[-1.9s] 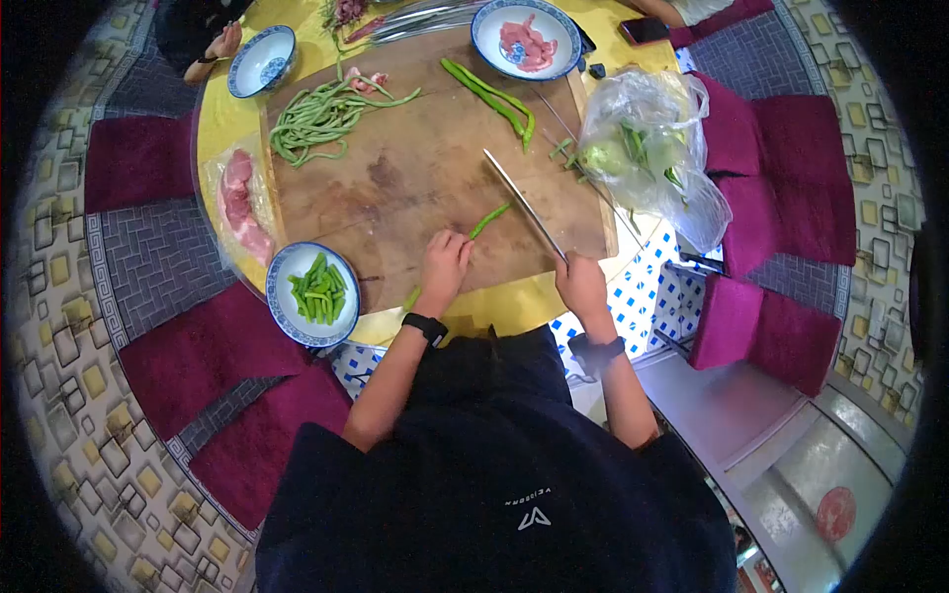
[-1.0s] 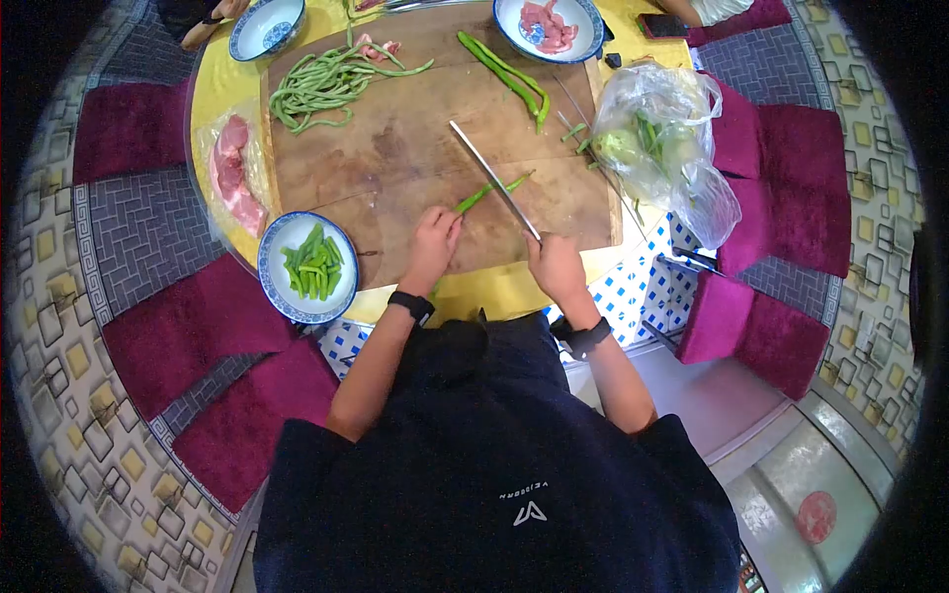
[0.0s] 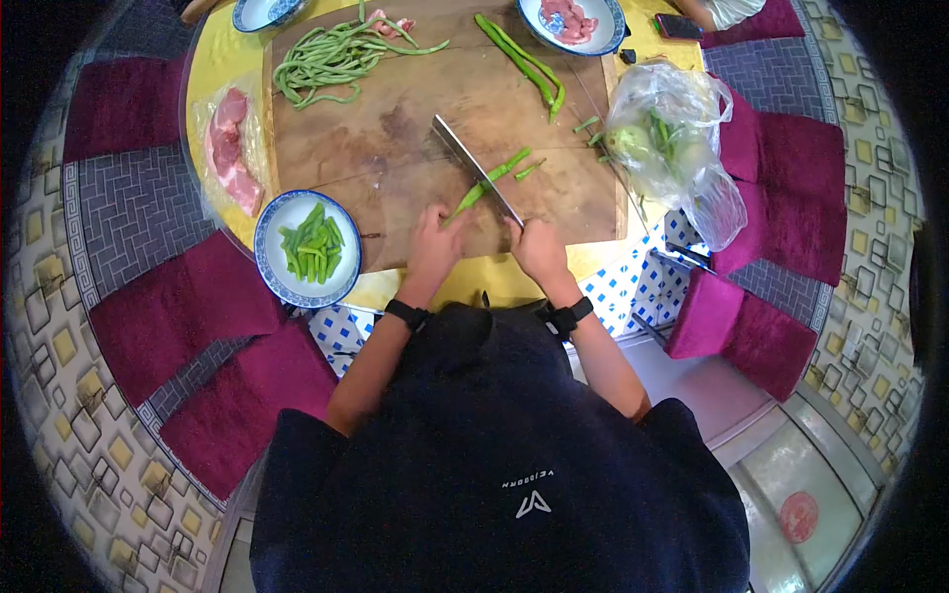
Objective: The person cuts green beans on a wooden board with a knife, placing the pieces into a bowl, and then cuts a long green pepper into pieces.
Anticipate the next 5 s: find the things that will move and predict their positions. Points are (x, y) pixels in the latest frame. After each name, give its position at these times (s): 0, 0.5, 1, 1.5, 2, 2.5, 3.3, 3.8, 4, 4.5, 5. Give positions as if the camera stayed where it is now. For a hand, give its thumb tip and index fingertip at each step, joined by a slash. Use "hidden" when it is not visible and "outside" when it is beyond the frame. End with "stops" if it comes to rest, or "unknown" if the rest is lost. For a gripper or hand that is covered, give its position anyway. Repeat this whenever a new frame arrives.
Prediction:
cleaver with wooden handle: (479, 170) (465, 183) (460, 182) (456, 179) (455, 182) (430, 188) (427, 190) (588, 208) (596, 226) (602, 220) (611, 222)
long green pepper: (466, 202) (470, 196) (469, 193) (474, 187) (476, 188) (480, 186) (487, 183) (518, 164) (524, 155) (531, 140) (536, 130)
left hand: (460, 228)/(462, 217) (449, 224)/(450, 216) (437, 231)/(433, 224) (436, 226)/(433, 219) (420, 235)/(421, 227) (431, 230)/(428, 224) (423, 224)/(413, 236) (495, 189)/(487, 173) (485, 187)/(478, 177) (550, 148)/(524, 115) (560, 140)/(553, 126)
right hand: (507, 220)/(525, 238) (495, 232)/(513, 251) (493, 236)/(508, 252) (486, 233)/(500, 253) (484, 233)/(501, 249) (462, 241)/(480, 255) (461, 239)/(481, 256) (595, 268)/(596, 285) (600, 281)/(598, 295) (614, 276)/(612, 295) (618, 278)/(618, 295)

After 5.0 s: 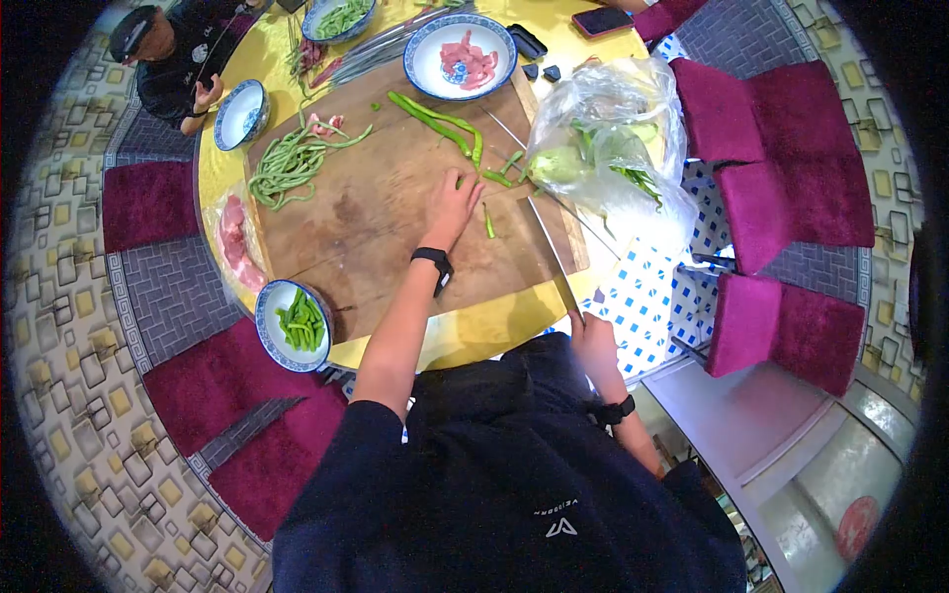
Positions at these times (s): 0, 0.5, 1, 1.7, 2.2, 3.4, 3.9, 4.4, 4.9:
cleaver with wooden handle: (555, 255) (557, 263) (544, 248) (570, 258) (479, 246) (394, 248) (399, 243) (392, 254) (379, 258)
long green pepper: (463, 184) (484, 196) (282, 307) hidden hidden hidden hidden hidden hidden
long green pepper: (434, 123) (434, 123) (434, 123) (401, 161) (383, 252) (395, 272) stops
left hand: (483, 188)/(473, 176) (492, 200)/(482, 191) (291, 303)/(277, 295) (406, 183)/(408, 174) (387, 277)/(376, 271) (394, 290)/(391, 280) (383, 303)/(378, 292) stops
right hand: (572, 313)/(579, 330) (580, 317)/(588, 330) (572, 297)/(580, 310) (587, 318)/(595, 333) (515, 294)/(532, 308) (427, 288)/(449, 300) (427, 286)/(451, 297) (420, 291)/(443, 302) (409, 297)/(432, 306)

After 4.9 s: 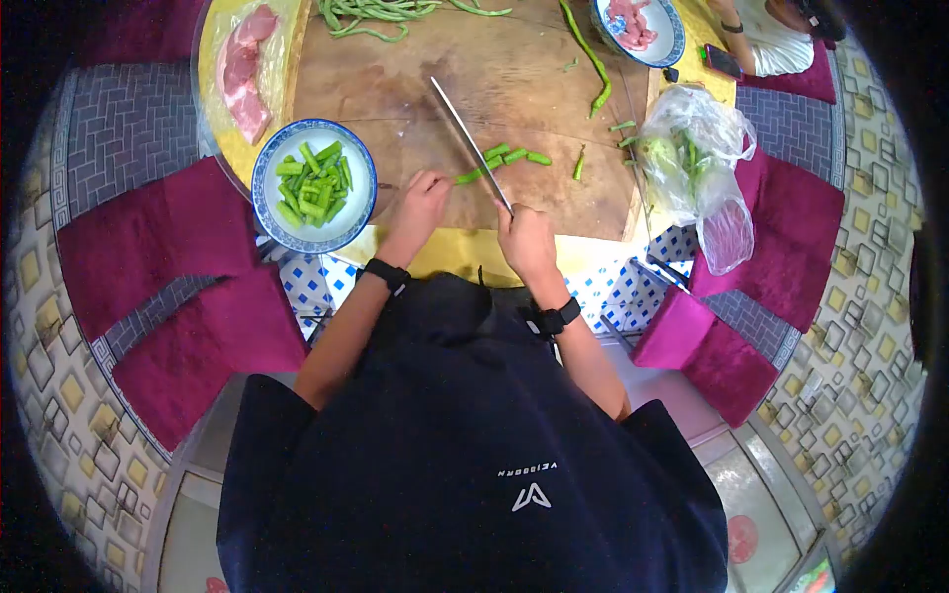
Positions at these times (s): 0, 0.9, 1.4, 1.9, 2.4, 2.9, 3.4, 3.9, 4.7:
cleaver with wooden handle: (473, 147) (450, 147) (437, 146) (437, 147) (595, 207) (609, 218) (606, 208) (613, 198) (619, 322)
long green pepper: (480, 172) (484, 164) (486, 161) (502, 159) (533, 160) (542, 157) (554, 168) (331, 167) hidden
left hand: (446, 192)/(452, 182) (447, 190)/(441, 179) (446, 192)/(444, 184) (458, 193)/(451, 179) (511, 149)/(514, 112) (547, 167)/(548, 155) (547, 187)/(552, 174) (344, 166)/(324, 165) (648, 104)/(629, 98)
right hand: (497, 204)/(510, 222) (478, 204)/(497, 221) (467, 197)/(489, 217) (475, 196)/(491, 214) (595, 267)/(592, 284) (606, 277)/(600, 290) (609, 267)/(604, 270) (618, 255)/(615, 271) (610, 366)/(604, 374)

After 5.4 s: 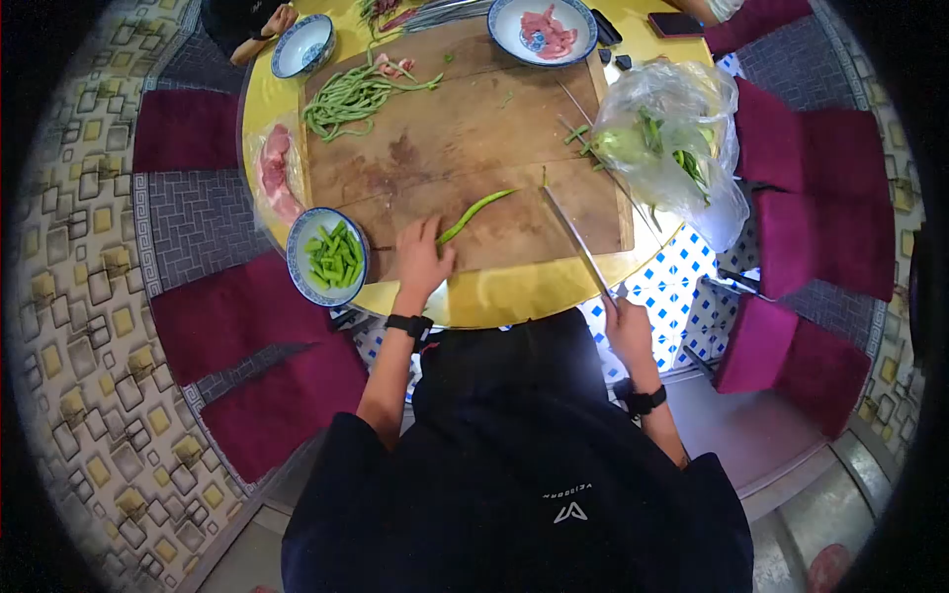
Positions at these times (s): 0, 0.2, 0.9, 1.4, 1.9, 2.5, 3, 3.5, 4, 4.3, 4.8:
cleaver with wooden handle: (577, 243) (529, 220) (500, 195) (486, 197) (461, 207) (462, 212) (450, 218) (424, 227) (425, 229) (428, 223) (438, 232)
long curved green pepper: (458, 224) (466, 218) (471, 224) (465, 233) (466, 231) (465, 223) (465, 225) (470, 219) (471, 221) (471, 218) (482, 211)
left hand: (444, 239)/(441, 223) (465, 227)/(466, 214) (462, 233)/(462, 217) (447, 240)/(445, 231) (433, 252)/(437, 241) (415, 254)/(417, 243) (420, 258)/(418, 249) (417, 260)/(411, 261) (415, 259)/(408, 260) (415, 254)/(403, 262) (333, 256)/(327, 255)
right hand: (604, 299)/(614, 317) (552, 271)/(566, 288) (510, 240)/(526, 259) (497, 241)/(515, 262) (478, 257)/(497, 274) (469, 262)/(490, 277) (459, 265)/(478, 278) (429, 276)/(453, 290) (430, 273)/(453, 289) (437, 268)/(457, 282) (450, 278)/(472, 292)

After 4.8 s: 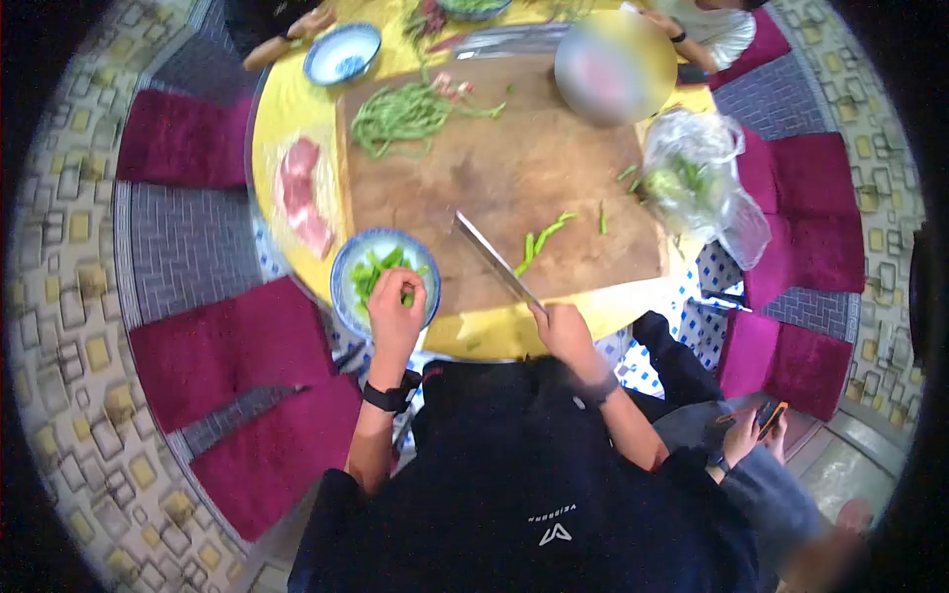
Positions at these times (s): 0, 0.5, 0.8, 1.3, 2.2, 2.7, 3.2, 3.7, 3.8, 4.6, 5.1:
cleaver with wooden handle: (500, 262) (623, 299) (634, 306) (640, 305) (615, 260) (588, 238) stops
long curved green pepper: (537, 243) (537, 243) (556, 228) (573, 223) (422, 275) hidden hidden hidden hidden hidden hidden
clear plastic bag of vegetables: (700, 178) (700, 178) (700, 178) (700, 178) (700, 178) (700, 178) (700, 178) (700, 178) (700, 178) (682, 170) (690, 174)
left hand: (419, 282)/(415, 281) (533, 183)/(514, 146) (583, 271)/(592, 215) (614, 236)/(608, 221) (485, 272)/(478, 266) (551, 277)/(525, 234) (552, 279)/(516, 238) (554, 278)/(517, 237) (552, 278)/(515, 237) (556, 276)/(523, 236) (557, 275)/(524, 233)
right hand: (532, 307)/(548, 320) (636, 351)/(637, 369) (648, 354)/(647, 373) (659, 358)/(657, 374) (648, 311)/(651, 318) (632, 275)/(640, 271) (663, 257)/(667, 261) (663, 256)/(667, 260) (661, 256)/(665, 260) (699, 192)/(696, 182) (705, 196)/(705, 182)

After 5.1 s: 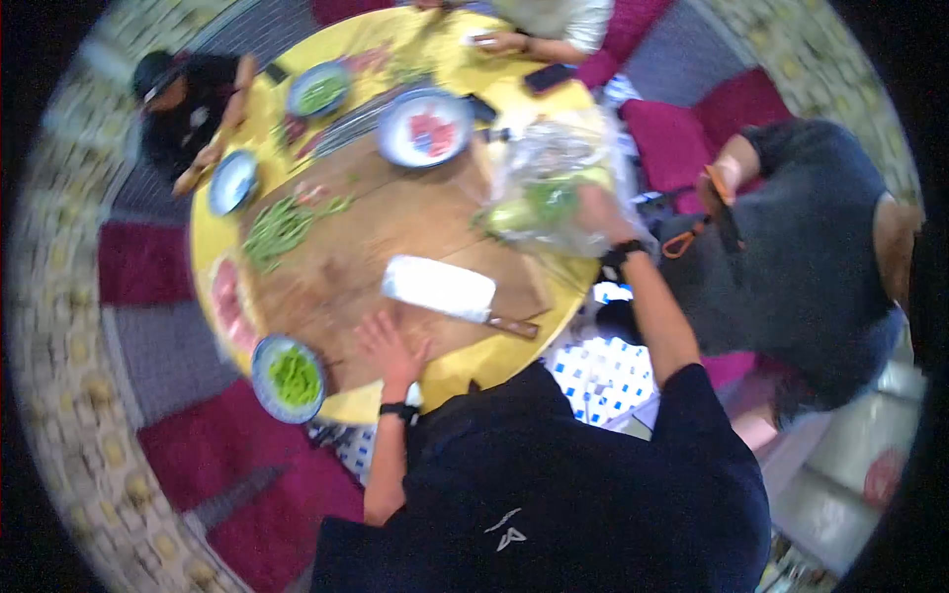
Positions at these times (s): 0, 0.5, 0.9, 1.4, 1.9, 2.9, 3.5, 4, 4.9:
cleaver with wooden handle: (452, 295) (452, 295) (452, 295) (452, 295) (452, 295) (452, 295) (452, 295) (452, 295) (495, 291)
bunch of green peppers: hidden (552, 187) (565, 171) (571, 203) (584, 210) (603, 261) (530, 320) (356, 346) (365, 318)
clear plastic bag of vegetables: (553, 190) (561, 186) (573, 187) (576, 186) (580, 192) (543, 209) stops
right hand: (574, 207)/(573, 191) (579, 213)/(573, 177) (584, 190)/(585, 168) (571, 225)/(575, 209) (602, 250)/(602, 241) (622, 270)/(617, 274) (557, 332)/(545, 314) (408, 360)/(410, 340) (500, 348)/(508, 350)

